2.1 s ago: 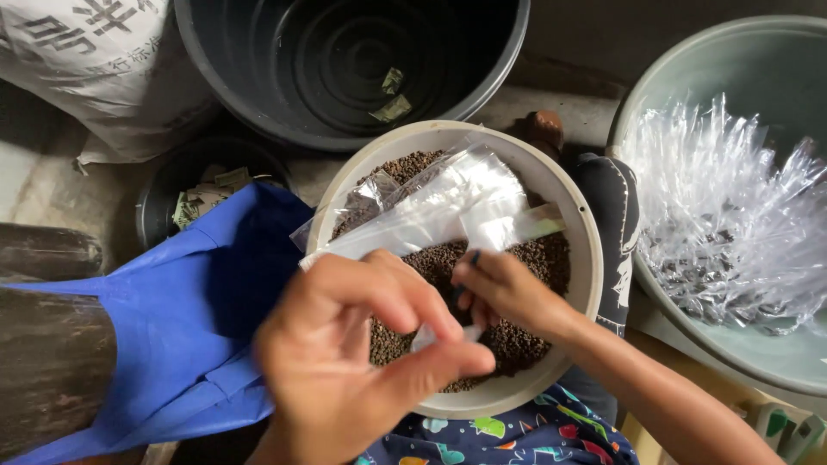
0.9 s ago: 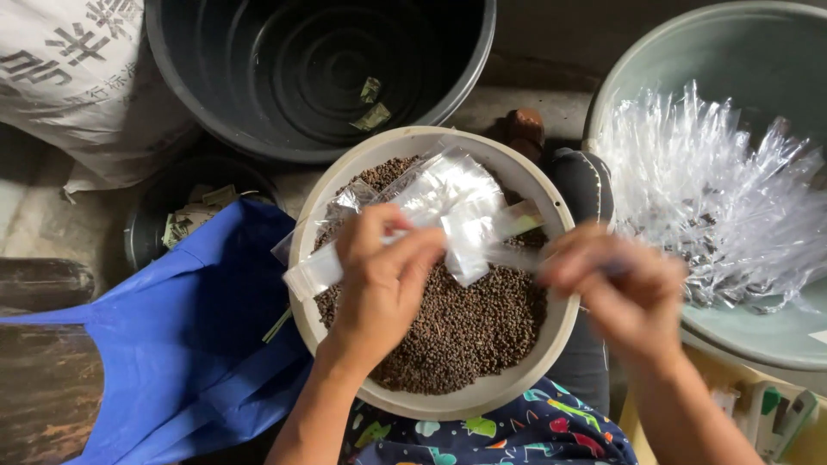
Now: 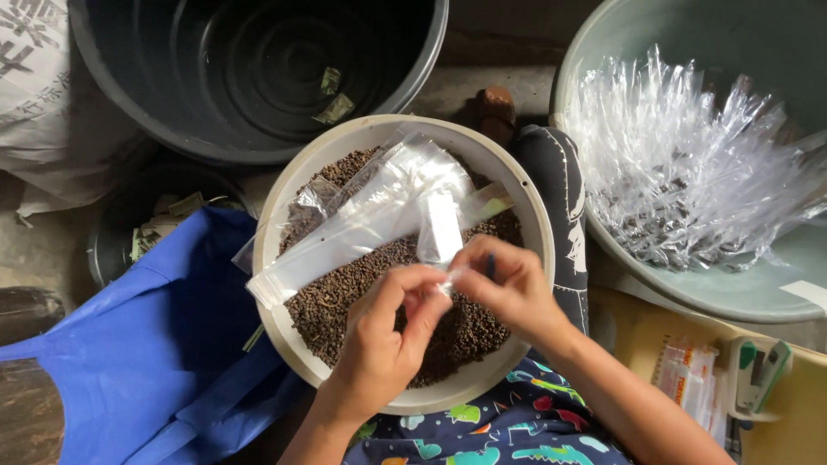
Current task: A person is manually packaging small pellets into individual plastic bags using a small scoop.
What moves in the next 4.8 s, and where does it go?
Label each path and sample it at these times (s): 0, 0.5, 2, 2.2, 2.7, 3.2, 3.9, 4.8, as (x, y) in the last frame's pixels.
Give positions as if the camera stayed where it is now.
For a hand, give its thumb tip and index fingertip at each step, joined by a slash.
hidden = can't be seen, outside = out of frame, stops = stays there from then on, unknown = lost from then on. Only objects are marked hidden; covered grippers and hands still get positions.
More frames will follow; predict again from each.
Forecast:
small blue scoop: (490, 266) hidden (417, 286) (416, 289) (419, 261) (444, 259) (404, 321) (409, 254)
narrow clear plastic bag: (447, 282) (408, 267) hidden hidden hidden hidden hidden hidden
narrow clear plastic bag: hidden hidden (387, 254) (406, 254) (341, 339) (391, 314) (440, 258) (440, 258)
left hand: (442, 295)/(438, 273) (373, 240)/(378, 245) (379, 301)/(359, 275) (402, 276)/(395, 249) (352, 422)/(288, 411) (426, 344)/(397, 334) (386, 310)/(378, 293) (351, 371)/(249, 356)
right hand: (452, 290)/(451, 286) (443, 302)/(440, 305) (422, 275)/(415, 278) (417, 287)/(412, 287) (422, 283)/(401, 279) (447, 224)/(438, 254) (406, 307)/(378, 270) (403, 263)/(409, 280)

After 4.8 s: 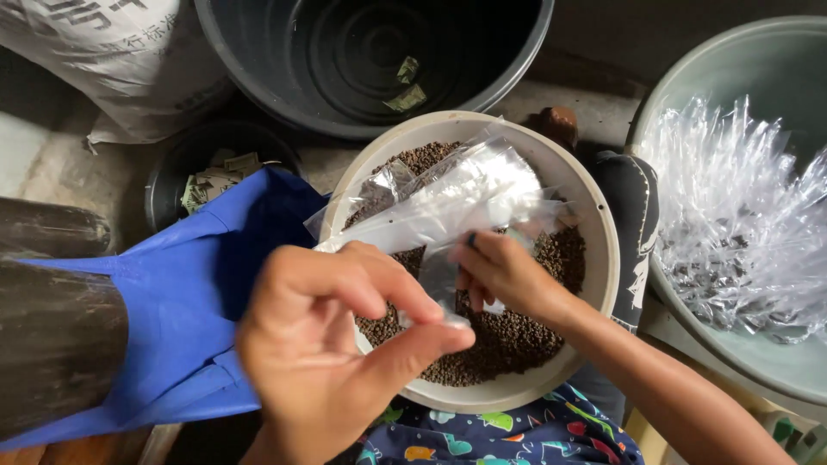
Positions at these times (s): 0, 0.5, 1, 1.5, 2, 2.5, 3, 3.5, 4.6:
small blue scoop: (469, 245) (536, 239) (561, 240) (632, 224) (590, 288) (543, 332) (544, 275) hidden hidden
narrow clear plastic bag: (514, 239) (514, 239) (514, 239) (514, 239) (514, 239) (514, 239) (514, 239) (514, 239) (459, 223)
narrow clear plastic bag: (437, 287) (464, 312) (440, 297) (456, 286) (539, 257) (505, 316) (510, 287) (438, 245) hidden
left hand: (459, 342)/(379, 307) (483, 329)/(458, 313) (494, 314)/(474, 299) (508, 298)/(490, 270) (561, 325)/(543, 251) (485, 261)/(498, 244) (497, 306)/(496, 289) (400, 197)/(400, 185) (349, 220)/(346, 197)
right hand: (462, 253)/(465, 271) (547, 208)/(517, 216) (589, 210)/(561, 222) (611, 244)/(588, 235) (544, 268)/(546, 264) (507, 319)/(504, 303) (514, 298)/(505, 294) (518, 322)/(515, 324) (552, 221)/(550, 197)

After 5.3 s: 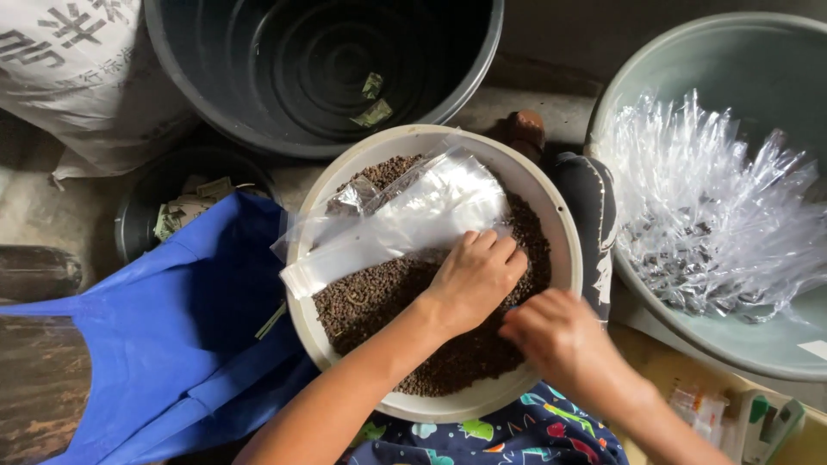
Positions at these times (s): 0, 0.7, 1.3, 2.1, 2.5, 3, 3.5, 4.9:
small blue scoop: hidden (500, 261) (524, 271) (641, 231) (583, 246) (531, 259) hidden (454, 274)
narrow clear plastic bag: hidden (509, 310) (482, 329) (525, 253) (493, 284) (491, 275) (435, 254) hidden
left hand: (502, 265)/(507, 264) (518, 361)/(510, 346) (502, 344)/(479, 319) (470, 270)/(477, 283) (453, 284)/(477, 262) (480, 297)/(477, 279) (399, 215)/(403, 210) (434, 385)/(362, 351)
right hand: (517, 329)/(514, 323) (492, 296)/(477, 279) (531, 239)/(516, 265) (590, 240)/(587, 235) (493, 295)/(492, 288) (494, 283)/(488, 275) (480, 304)/(474, 307) (449, 287)/(447, 295)

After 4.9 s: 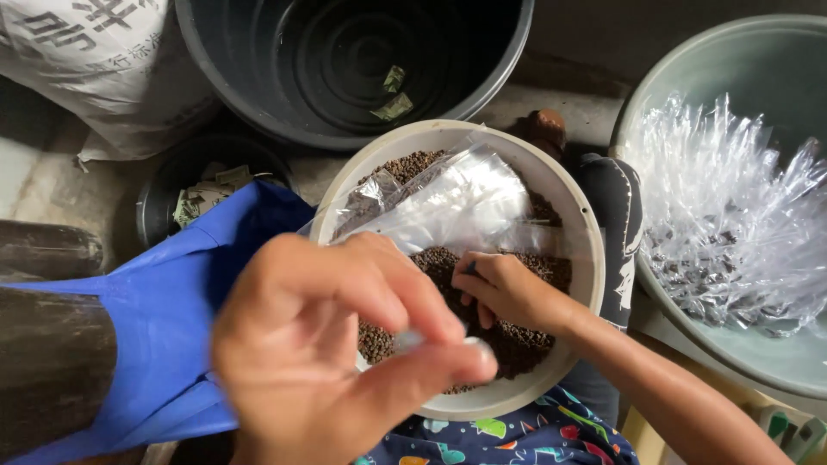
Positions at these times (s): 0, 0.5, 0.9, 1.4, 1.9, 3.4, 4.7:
small blue scoop: (470, 269) (567, 249) (541, 305) (514, 362) hidden (672, 258) (513, 271)
narrow clear plastic bag: (433, 341) (489, 323) (467, 288) (459, 283) (485, 273) hidden hidden
narrow clear plastic bag: hidden hidden hidden hidden hidden (517, 246) (465, 262)
left hand: (467, 367)/(401, 330) (510, 320)/(483, 272) (527, 312)/(489, 249) (451, 238)/(455, 218) (488, 269)/(491, 248) (519, 262)/(529, 255) (500, 283)/(502, 259)
right hand: (465, 282)/(462, 290) (570, 247)/(546, 258) (470, 305)/(459, 290) (511, 347)/(472, 324) (497, 285)/(493, 284) (693, 236)/(653, 239) (487, 285)/(480, 275)

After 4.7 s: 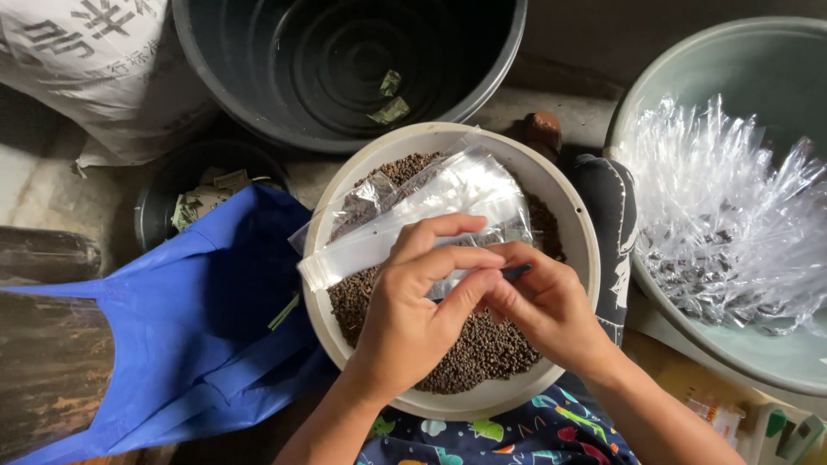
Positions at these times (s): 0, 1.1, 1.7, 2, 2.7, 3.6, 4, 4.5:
small blue scoop: (513, 273) (595, 235) hidden hidden (547, 310) (747, 244) (538, 267) (513, 244)
narrow clear plastic bag: (465, 265) (496, 286) (541, 247) (484, 319) (501, 321) hidden hidden hidden
narrow clear plastic bag: hidden hidden hidden hidden hidden (502, 210) (535, 241) (511, 294)
left hand: (500, 285)/(502, 261) (505, 309)/(485, 285) (476, 265)/(479, 278) (471, 265)/(478, 240) (491, 301)/(498, 288) (508, 196)/(505, 203) (542, 226)/(531, 210) (552, 373)/(473, 317)
right hand: (487, 287)/(480, 277) (577, 249)/(550, 244) (631, 232)/(631, 231) (515, 336)/(502, 317) (522, 314)/(520, 332) (726, 227)/(736, 213) (557, 252)/(551, 196) (515, 255)/(501, 253)

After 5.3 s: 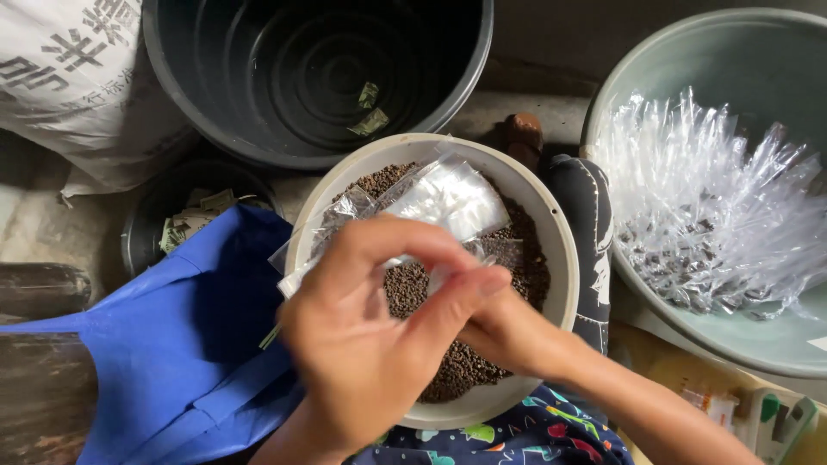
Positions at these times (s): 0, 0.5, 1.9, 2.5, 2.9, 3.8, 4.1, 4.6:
small blue scoop: hidden hidden (538, 281) (660, 243) (611, 265) (504, 255) (548, 258) hidden
narrow clear plastic bag: (455, 271) (519, 250) (486, 270) (588, 179) hidden hidden hidden hidden
narrow clear plastic bag: hidden hidden hidden hidden (508, 249) (450, 339) (475, 309) (486, 291)
left hand: (499, 281)/(456, 247) (457, 263)/(463, 261) (492, 301)/(493, 278) (507, 212)/(510, 188) (506, 249)/(512, 249) (475, 342)/(449, 330) (496, 318)/(473, 281) (521, 321)/(502, 263)
right hand: (458, 317)/(452, 301) (582, 259)/(574, 262) (501, 279)/(502, 263) (639, 234)/(648, 235) (634, 234)/(597, 237) (514, 222)/(496, 240) (555, 256)/(534, 261) (476, 304)/(477, 286)

